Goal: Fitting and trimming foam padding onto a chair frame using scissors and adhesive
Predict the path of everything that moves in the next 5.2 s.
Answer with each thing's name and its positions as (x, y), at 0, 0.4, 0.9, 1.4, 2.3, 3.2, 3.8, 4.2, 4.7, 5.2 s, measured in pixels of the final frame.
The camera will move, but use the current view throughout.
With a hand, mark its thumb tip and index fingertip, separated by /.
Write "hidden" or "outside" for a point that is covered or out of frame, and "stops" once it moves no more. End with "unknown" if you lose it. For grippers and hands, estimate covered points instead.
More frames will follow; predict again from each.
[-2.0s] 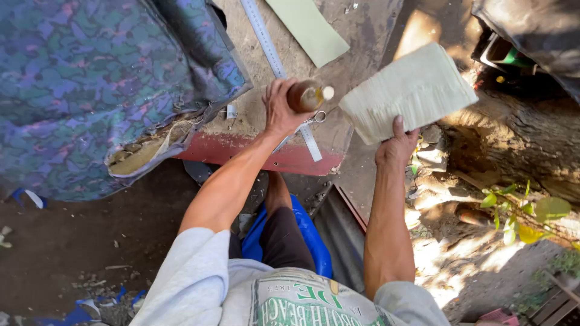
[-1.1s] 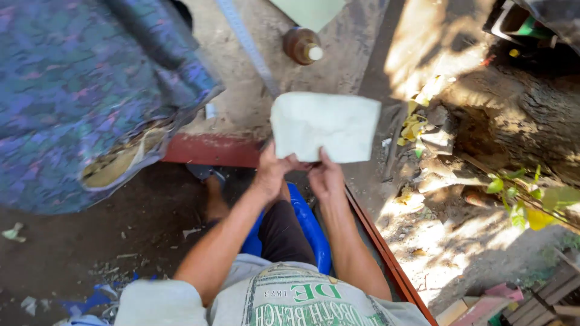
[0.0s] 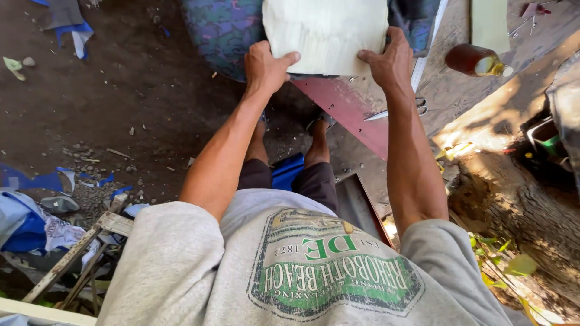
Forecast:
white foam sheet: (324, 34) (316, 40) (316, 42) (319, 43) (323, 47) (319, 51) (303, 46) (291, 51) (298, 51) (318, 47)
metal scissors: (408, 110) (408, 110) (408, 110) (408, 110) (408, 110) (408, 110) (408, 110) (402, 110) (394, 111) (353, 136)
left hand: (298, 55)/(276, 61) (295, 66)/(272, 77) (306, 74)/(312, 31) (286, 82)/(308, 42) unknown
right hand: (360, 52)/(383, 34) (341, 55)/(349, 12) (300, 73)/(313, 34) (323, 83)/(317, 37) (326, 73)/(312, 49) (385, 111)/(390, 98) (417, 119)/(421, 110) (419, 114)/(417, 103) (418, 117)/(411, 113) (364, 170)/(352, 164)

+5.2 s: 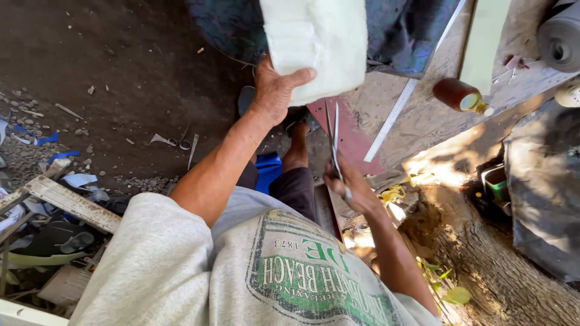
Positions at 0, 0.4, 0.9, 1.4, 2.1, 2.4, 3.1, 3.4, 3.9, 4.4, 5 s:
white foam sheet: (315, 45) (314, 40) (314, 40) (312, 52) (308, 44) (297, 49) (283, 88) (274, 93) (260, 98) (282, 83) (371, 57)
metal scissors: (334, 145) (315, 117) (318, 110) (319, 109) (317, 126) (311, 115) (297, 119) (292, 132) (274, 116) (304, 92) (433, 42)
left hand: (314, 74)/(303, 51) (308, 77)/(296, 50) (308, 77)/(297, 51) (309, 100)/(298, 75) (306, 69)/(285, 25) (298, 71)/(278, 24) (289, 113)/(270, 76) (282, 85)/(265, 53) (267, 70)/(254, 38) (302, 54)/(296, 28) (406, 37)/(409, 11)
right hand: (338, 182)/(326, 174) (318, 152)/(311, 145) (304, 150)/(317, 151) (301, 152)/(315, 147) (301, 150)/(309, 144) (303, 152)/(303, 138) (276, 152)/(292, 149) (276, 166)/(295, 159) (260, 155)/(280, 154) (296, 121)/(300, 113) (393, 74)/(392, 86)

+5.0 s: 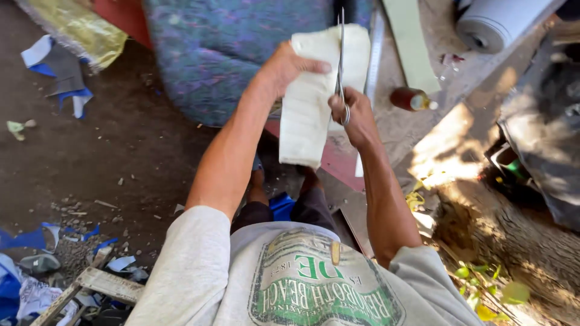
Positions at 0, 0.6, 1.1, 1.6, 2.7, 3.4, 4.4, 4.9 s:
white foam sheet: (313, 93) (290, 78) (298, 135) (323, 83) (356, 156) (333, 142) (285, 89) (283, 91)
metal scissors: (341, 72) (385, 80) (358, 110) stops
left hand: (330, 73)/(328, 55) (279, 67)/(270, 59) (287, 138)/(271, 131) (267, 98)/(262, 74) unknown
right hand: (329, 100)/(336, 109) (368, 99)/(379, 101) (356, 117)/(369, 94) (302, 109)/(316, 64) (342, 168)/(353, 145) (321, 162)/(324, 137) (266, 109)/(256, 92) (248, 116)/(246, 96)

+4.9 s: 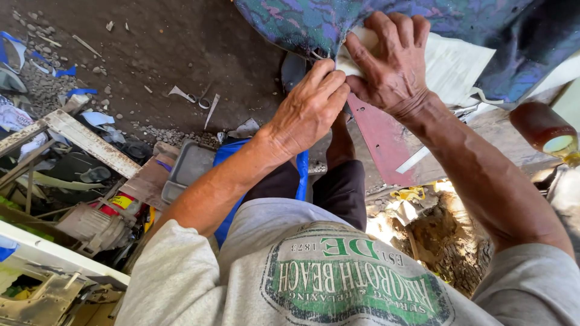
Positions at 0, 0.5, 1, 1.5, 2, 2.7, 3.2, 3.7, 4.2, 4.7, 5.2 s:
white foam sheet: (419, 65) (409, 46) (410, 59) (401, 57) (398, 52) (388, 70) (376, 61) (379, 51) (414, 59) (408, 57) (400, 54)
left hand: (342, 91)/(339, 97) (352, 112)/(371, 107) (329, 45)/(319, 51) (321, 41)/(315, 45) (327, 39)/(317, 45) unknown
right hand: (339, 76)/(351, 35) (340, 26)/(341, 27) (331, 59)/(337, 51) (328, 50)/(330, 59) (370, 91)/(367, 76) (405, 95)/(419, 85) (411, 66)/(436, 48) (422, 36)/(465, 31) (434, 61)/(457, 58) (427, 80)/(438, 85) (448, 86)/(437, 85)

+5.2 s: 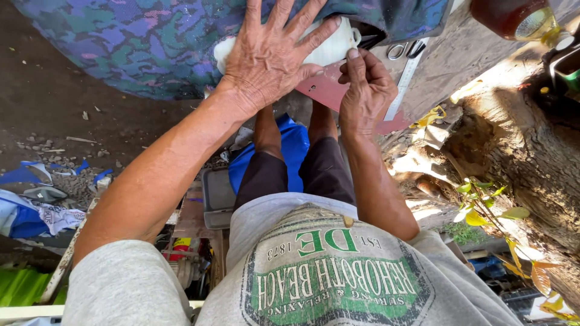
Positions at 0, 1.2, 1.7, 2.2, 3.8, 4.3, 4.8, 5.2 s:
white foam sheet: (295, 45) (278, 58) (276, 64) (276, 78) (293, 63) (296, 60) (302, 49) (307, 41)
left hand: (319, 70)/(339, 16) (212, 49)/(204, 53) (163, 77)/(163, 82) (226, 99)/(222, 97) (220, 108)/(218, 123) (216, 111)/(218, 118) unknown
right hand: (355, 52)/(351, 51) (241, 81)/(234, 54) (249, 85)/(223, 54) (221, 101)/(213, 54) (220, 89)/(222, 91) (216, 88)/(217, 79) (317, 64)/(325, 73) (311, 66)/(319, 59)

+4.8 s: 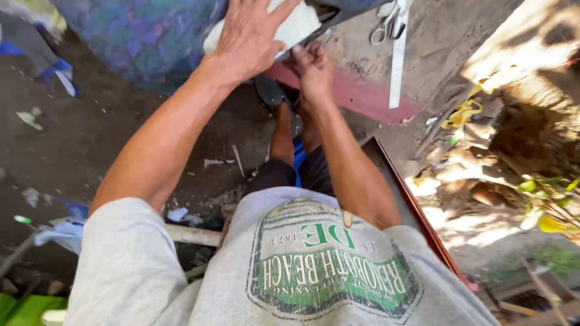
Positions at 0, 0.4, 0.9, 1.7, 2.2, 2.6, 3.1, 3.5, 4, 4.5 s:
white foam sheet: (268, 27) (274, 23) (271, 16) (271, 24) (273, 19) (270, 24) (270, 23) (274, 22) (262, 41) (268, 39)
right hand: (295, 48)/(305, 55) (292, 51)/(299, 46) (296, 55)/(299, 55) (322, 27)/(324, 27) (323, 15)/(317, 27) (318, 29)/(318, 27) (299, 25)/(304, 32) (296, 33)/(323, 34) (265, 48)/(291, 36) (226, 80)/(252, 81)

